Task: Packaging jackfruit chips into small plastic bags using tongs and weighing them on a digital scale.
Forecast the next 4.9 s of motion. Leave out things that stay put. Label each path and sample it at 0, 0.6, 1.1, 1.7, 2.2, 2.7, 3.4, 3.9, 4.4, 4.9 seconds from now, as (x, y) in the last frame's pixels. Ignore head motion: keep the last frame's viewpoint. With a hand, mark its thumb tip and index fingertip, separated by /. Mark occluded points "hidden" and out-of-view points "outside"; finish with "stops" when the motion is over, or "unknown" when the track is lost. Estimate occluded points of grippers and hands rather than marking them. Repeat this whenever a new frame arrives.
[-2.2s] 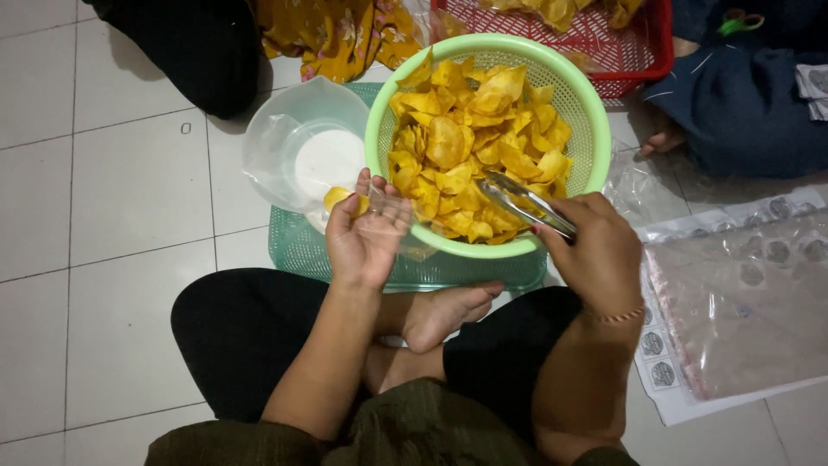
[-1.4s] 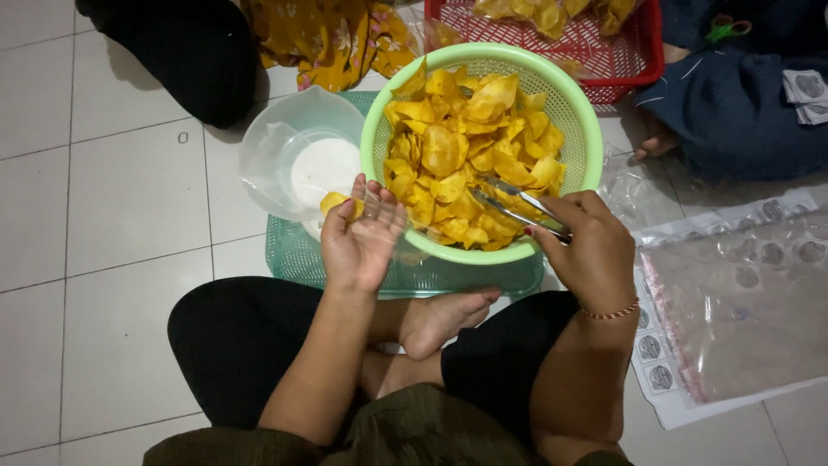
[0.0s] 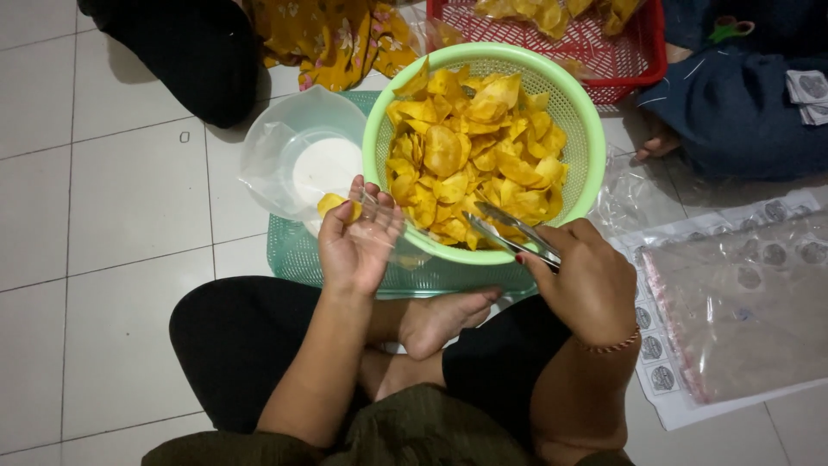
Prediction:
metal tongs: (515, 237) (502, 240) (504, 233) (501, 235) (501, 228) (490, 241) (515, 212) (498, 189) (517, 244) (458, 243)
small clear plastic bag with chips: (339, 207) (338, 209) (336, 210) (333, 209) (337, 209) (339, 205) (333, 206) (331, 206) (336, 207) (372, 219)
oval yellow jackfruit chip: hidden hidden hidden hidden hidden hidden hidden hidden (436, 233) (404, 229)
left hand: (348, 204)/(356, 179) (347, 205)/(356, 181) (347, 208)/(354, 183) (346, 207)/(353, 181) (350, 207)/(358, 181) (350, 203)/(359, 177) (342, 205)/(352, 179) (342, 205)/(350, 180) (339, 203)/(352, 178) (377, 211)/(389, 184)
right hand: (525, 261)/(539, 236) (516, 263)/(523, 237) (516, 260)/(528, 231) (515, 256)/(518, 236) (517, 248)/(523, 237) (511, 257)/(506, 236) (526, 243)/(539, 208) (511, 214)/(516, 190) (531, 267)/(524, 235) (483, 265)/(477, 236)

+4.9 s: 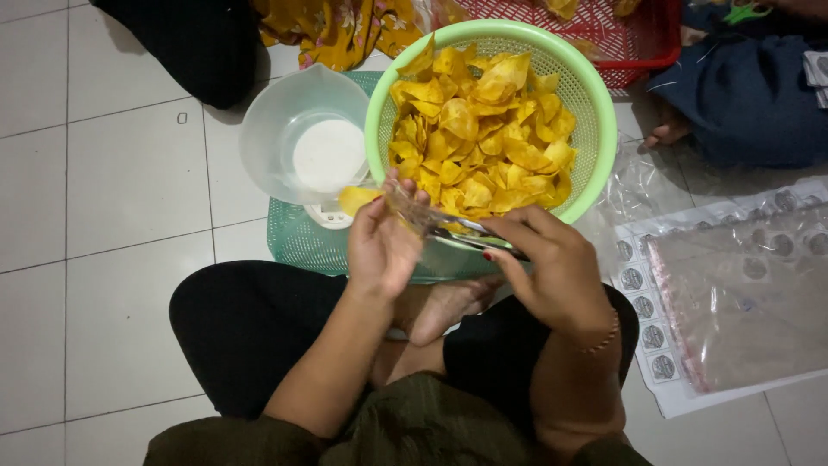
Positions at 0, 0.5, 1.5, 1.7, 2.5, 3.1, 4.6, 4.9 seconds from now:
metal tongs: (463, 233) (451, 226) (483, 216) (503, 193) (530, 248) (454, 233) (483, 185) (470, 193)
small clear plastic bag with chips: (375, 207) (382, 209) (361, 197) (369, 202) (357, 200) (382, 213) (414, 205) (409, 206)
oval yellow jackfruit chip: (408, 217) (392, 207) (415, 213) (397, 217) (380, 210) (377, 199) (376, 179) (369, 178)
left hand: (380, 199)/(393, 171) (371, 197)/(383, 169) (370, 190)/(376, 158) (364, 188)/(384, 160) (364, 195)/(366, 156) (402, 208)/(412, 175) (395, 193)/(408, 197) (380, 191)/(403, 201)
right hand: (488, 256)/(483, 227) (480, 252)/(479, 224) (520, 254)/(497, 222) (541, 246)/(523, 204) (583, 293)/(565, 307) (492, 266)/(470, 223) (486, 242)/(491, 246) (477, 246)/(492, 258)

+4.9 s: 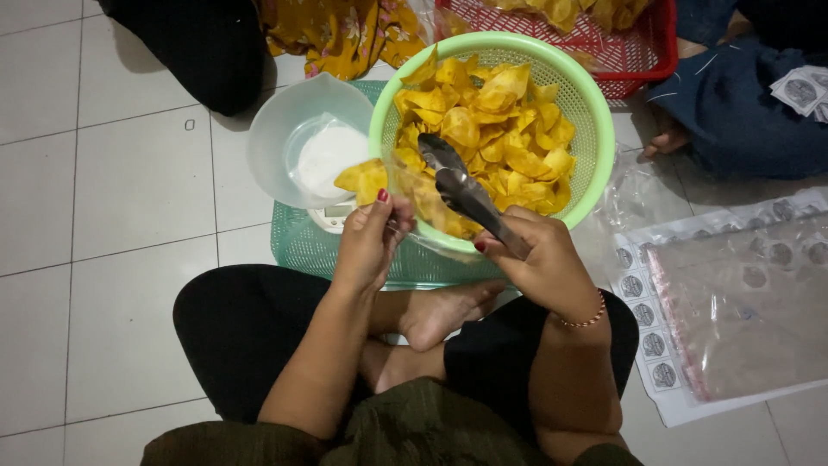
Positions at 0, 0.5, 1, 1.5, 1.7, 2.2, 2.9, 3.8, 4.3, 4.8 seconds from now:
metal tongs: (471, 194) (479, 185) (474, 194) (468, 198) (470, 200) (509, 171) (505, 169) (569, 150) (541, 137) (566, 173)
small clear plastic bag with chips: (411, 207) (417, 211) (410, 207) (403, 206) (403, 207) (401, 199) (387, 206) (394, 223) (394, 224) (396, 229)
left hand: (382, 192)/(405, 203) (382, 194)/(405, 176) (367, 189)/(388, 171) (349, 186)/(377, 176) (353, 184)/(378, 173) (353, 185)/(375, 166) (324, 184)/(341, 183) (342, 183)/(364, 172) (353, 185)/(376, 169) (354, 187)/(376, 170)
right hand: (478, 246)/(493, 259) (478, 244)/(483, 241) (483, 246)/(498, 260) (480, 249)/(501, 265) (482, 251)/(504, 264) (497, 235)/(497, 227) (495, 240)/(491, 226) (565, 187)/(596, 167) (539, 171)/(561, 138) (571, 200)/(583, 176)

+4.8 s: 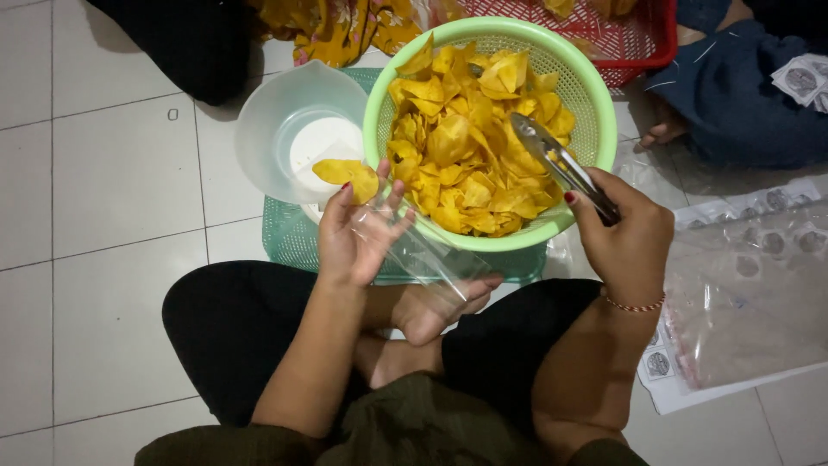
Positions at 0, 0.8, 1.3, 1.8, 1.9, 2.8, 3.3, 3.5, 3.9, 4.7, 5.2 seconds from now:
metal tongs: (564, 168) (520, 175) (567, 173) (554, 160) (546, 164) (552, 179) (582, 199) (564, 220) (497, 233) (435, 224) (501, 219)
small clear plastic bag with chips: (392, 227) (392, 226) (393, 226) (392, 227) (392, 226) (391, 228) (372, 213) (327, 191) (365, 203) (389, 210) (364, 202)
broad yellow jackfruit chip: hidden hidden hidden hidden (483, 170) (490, 151) (497, 151) (475, 173) (400, 207) (332, 196) (292, 190)
left hand: (348, 184)/(371, 166) (350, 186)/(371, 168) (350, 191)/(375, 163) (352, 186)/(372, 167) (352, 187)/(372, 168) (351, 188)/(370, 168) (316, 193)/(334, 165) (268, 189)/(282, 152) (301, 187)/(324, 153) (344, 189)/(356, 157) (314, 182)/(327, 154)
right hand: (569, 196)/(582, 171) (525, 210)/(541, 178) (577, 204)/(595, 178) (558, 188)/(573, 166) (552, 190)/(565, 171) (560, 205)/(571, 181) (597, 229)/(605, 201) (591, 253)/(588, 225) (526, 256)/(514, 232) (469, 258)/(458, 234) (533, 250)/(518, 216)

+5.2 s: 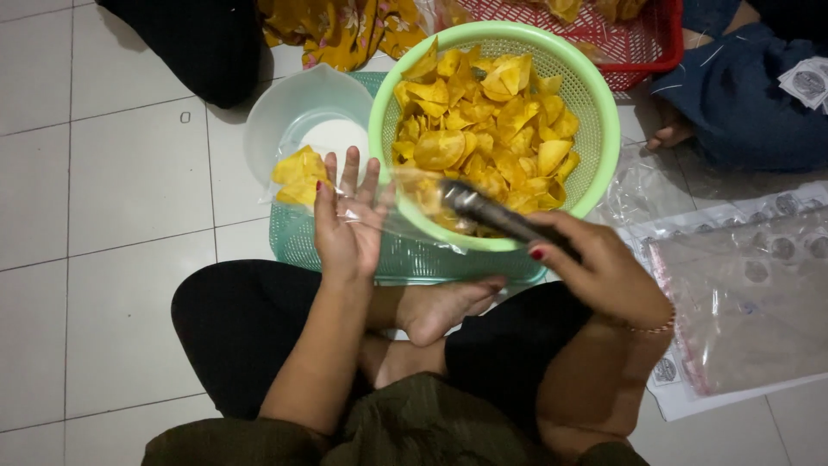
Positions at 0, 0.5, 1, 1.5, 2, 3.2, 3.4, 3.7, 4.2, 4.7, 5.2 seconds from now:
metal tongs: (505, 220) (510, 188) (508, 193) (495, 205) (473, 202) (549, 171) (510, 181) (491, 179) (564, 185) (558, 192) (559, 225)
small clear plastic bag with chips: (369, 202) (431, 222) (435, 224) (433, 223) (408, 232) (393, 237) (390, 239) (391, 238) (384, 239) (382, 238) (374, 233)
broad yellow jackfruit chip: (299, 190) (367, 185) (379, 187) (380, 185) (345, 192) (328, 195) (324, 196) (326, 196) hidden hidden hidden
left hand: (320, 183)/(333, 155) (385, 186)/(403, 163) (413, 201)/(418, 197) (412, 201)/(416, 184) (354, 190)/(374, 160) (349, 191)/(359, 183) (346, 191)/(356, 183) (347, 192)/(357, 183) (340, 194)/(359, 173) (340, 193)/(356, 169) (333, 192)/(346, 167)
right hand: (536, 251)/(522, 217) (505, 258)/(517, 219) (507, 246)/(518, 243) (516, 253)/(509, 246) (493, 265)/(485, 238) (540, 216)/(593, 161) (504, 219)/(536, 171) (496, 213)/(515, 171) (566, 216)/(586, 192) (580, 221)/(584, 214) (574, 246)/(591, 240)

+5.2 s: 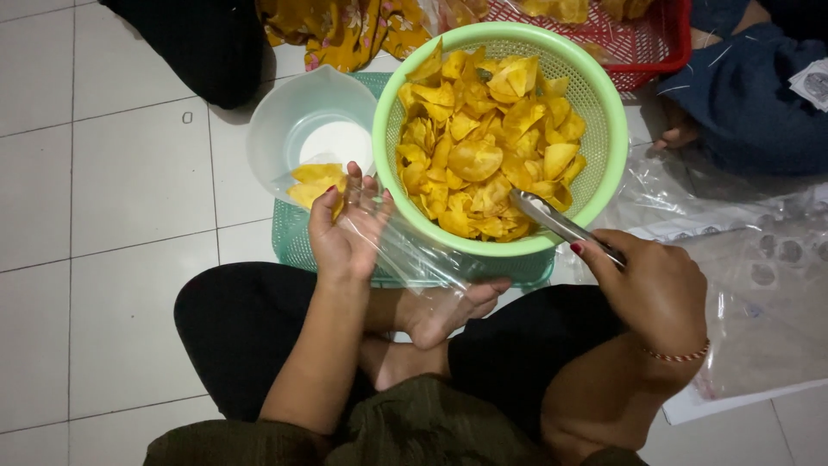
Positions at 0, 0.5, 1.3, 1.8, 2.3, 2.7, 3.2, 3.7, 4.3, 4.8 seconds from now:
metal tongs: (564, 227) (557, 224) (576, 267) (532, 269) (492, 267) (481, 262) (465, 239) (454, 234) (567, 192) (546, 201)
small clear plastic bag with chips: (378, 233) (379, 234) (376, 226) (393, 233) (404, 237) (398, 233) (403, 227) (405, 221) (377, 220) (376, 219)
small yellow jackfruit chip: (492, 195) (492, 198) (483, 229) (428, 261) (418, 252) (408, 234) (387, 215) (383, 208) (347, 204) (344, 204)
left hand: (336, 192)/(349, 166) (336, 192)/(352, 167) (318, 189)/(343, 168) (332, 189)/(363, 167) (352, 189)/(379, 167) (344, 190)/(371, 162) (361, 193)/(377, 169) (372, 188)/(386, 166) (330, 188)/(347, 162) (328, 189)/(339, 168)
right hand: (580, 248)/(596, 241) (567, 246)/(587, 234) (606, 301)/(604, 261) (556, 309)/(559, 255) (520, 294)/(523, 254) (511, 287)/(513, 250) (494, 272)/(506, 234) (480, 266)/(489, 232) (589, 217)/(595, 218) (565, 222)/(577, 212)

